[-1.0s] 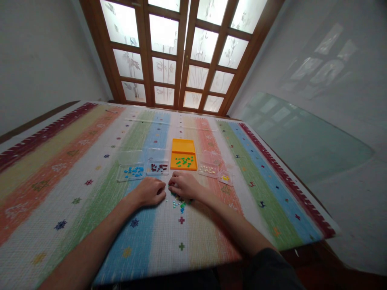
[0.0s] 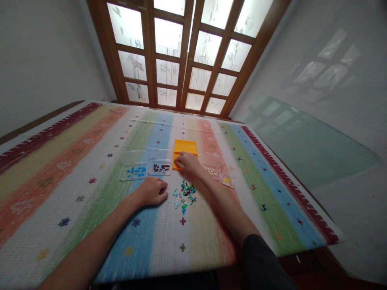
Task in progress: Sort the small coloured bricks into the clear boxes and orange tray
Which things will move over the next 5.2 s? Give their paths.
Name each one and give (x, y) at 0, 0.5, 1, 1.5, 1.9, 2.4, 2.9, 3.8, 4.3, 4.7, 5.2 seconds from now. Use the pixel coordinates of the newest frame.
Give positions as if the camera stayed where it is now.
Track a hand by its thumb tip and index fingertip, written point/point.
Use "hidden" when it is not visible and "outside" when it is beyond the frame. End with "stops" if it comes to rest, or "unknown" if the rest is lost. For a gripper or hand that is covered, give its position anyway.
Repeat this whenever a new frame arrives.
small green brick: hidden (174, 192) (172, 189) (178, 162) (175, 161) hidden hidden hidden hidden hidden hidden
small cream brick: hidden hidden hidden hidden hidden hidden (185, 200) (193, 191) (209, 171) (206, 170) hidden
right hand: (176, 162)/(176, 163) (177, 192)/(174, 191) (174, 189)/(172, 189) (179, 164)/(176, 164) (177, 163)/(173, 164) (184, 170)/(180, 171) (189, 203)/(185, 203) (195, 193)/(193, 194) (211, 173)/(208, 173) (207, 171)/(205, 171) (187, 197)/(183, 198)

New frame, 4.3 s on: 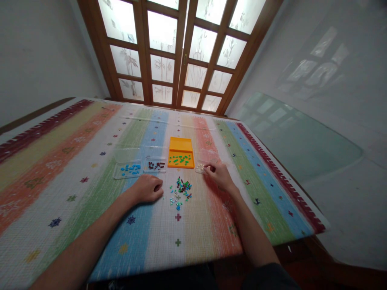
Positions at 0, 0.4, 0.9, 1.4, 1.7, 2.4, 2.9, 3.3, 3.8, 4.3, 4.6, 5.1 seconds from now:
small cream brick: hidden hidden hidden (174, 194) (182, 183) (202, 166) hidden hidden hidden hidden hidden hidden
small cream brick: hidden hidden hidden hidden hidden hidden hidden (173, 197) (197, 172) (207, 166) hidden hidden
right hand: (206, 169)/(204, 170) (202, 167)/(200, 168) (182, 193)/(178, 195) (177, 197)/(174, 198) (184, 186)/(181, 186) (203, 167)/(201, 167) (175, 199)/(172, 198) (174, 199)/(172, 200) (196, 177)/(195, 177) (208, 168)/(207, 168) (202, 175)/(199, 174) (188, 189)/(188, 186)

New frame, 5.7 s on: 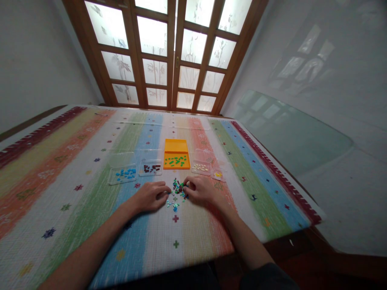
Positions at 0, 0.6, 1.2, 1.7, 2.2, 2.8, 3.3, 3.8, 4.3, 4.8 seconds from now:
small blue brick: (170, 192) (135, 170) hidden hidden hidden hidden hidden hidden hidden hidden
small blue brick: (175, 209) (175, 209) (175, 209) (176, 209) (176, 207) (139, 175) (123, 172) hidden hidden hidden
small dark brown brick: hidden hidden hidden hidden hidden hidden hidden hidden (169, 198) (153, 178)
left hand: (167, 196)/(170, 196) (133, 172)/(134, 173) (148, 184)/(149, 185) (176, 215)/(171, 211) (174, 212)/(173, 212) (139, 176)/(138, 176) (123, 174)/(120, 174) (122, 170)/(122, 171) (165, 203)/(170, 202) (151, 181)/(153, 182)
right hand: (185, 189)/(184, 188) (184, 194)/(182, 194) (185, 192)/(182, 193) (188, 185)/(188, 186) (190, 183)/(190, 184) (190, 183)/(189, 185) (189, 184)/(189, 185) (191, 185)/(190, 186) (192, 188)/(188, 189) (191, 185)/(190, 186)

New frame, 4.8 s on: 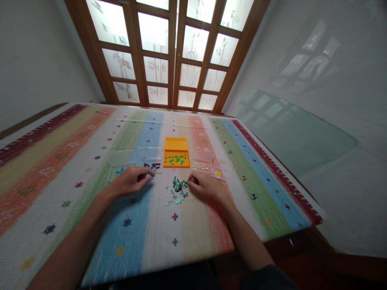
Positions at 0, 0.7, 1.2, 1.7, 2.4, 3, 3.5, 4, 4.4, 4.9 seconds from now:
small blue brick: hidden (180, 184) (174, 188) (132, 168) hidden hidden hidden hidden hidden hidden
small blue brick: hidden hidden hidden (171, 202) (173, 192) (167, 180) (123, 165) hidden hidden hidden
small blue brick: hidden hidden hidden hidden hidden hidden hidden (182, 185) (176, 183) (142, 163)
left hand: (151, 179)/(153, 180) (150, 175)/(151, 172) (173, 191)/(173, 191) (132, 170)/(130, 171) (147, 177)/(146, 179) (165, 182)/(166, 183) (123, 167)/(121, 168) (143, 172)/(143, 173) (177, 186)/(177, 186) (141, 165)/(142, 165)
right hand: (191, 184)/(190, 185) (181, 185)/(180, 186) (174, 190)/(174, 191) (173, 204)/(171, 205) (173, 197)/(173, 196) (180, 187)/(179, 188) (193, 198)/(189, 198) (183, 188)/(183, 189) (176, 184)/(176, 188) (187, 189)/(185, 188)

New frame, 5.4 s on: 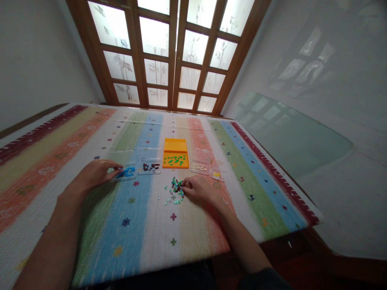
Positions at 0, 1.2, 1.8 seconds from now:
small blue brick: hidden (161, 177) (125, 163)
left hand: (123, 170)/(121, 171) (160, 178)/(161, 179) (124, 166)/(127, 166)

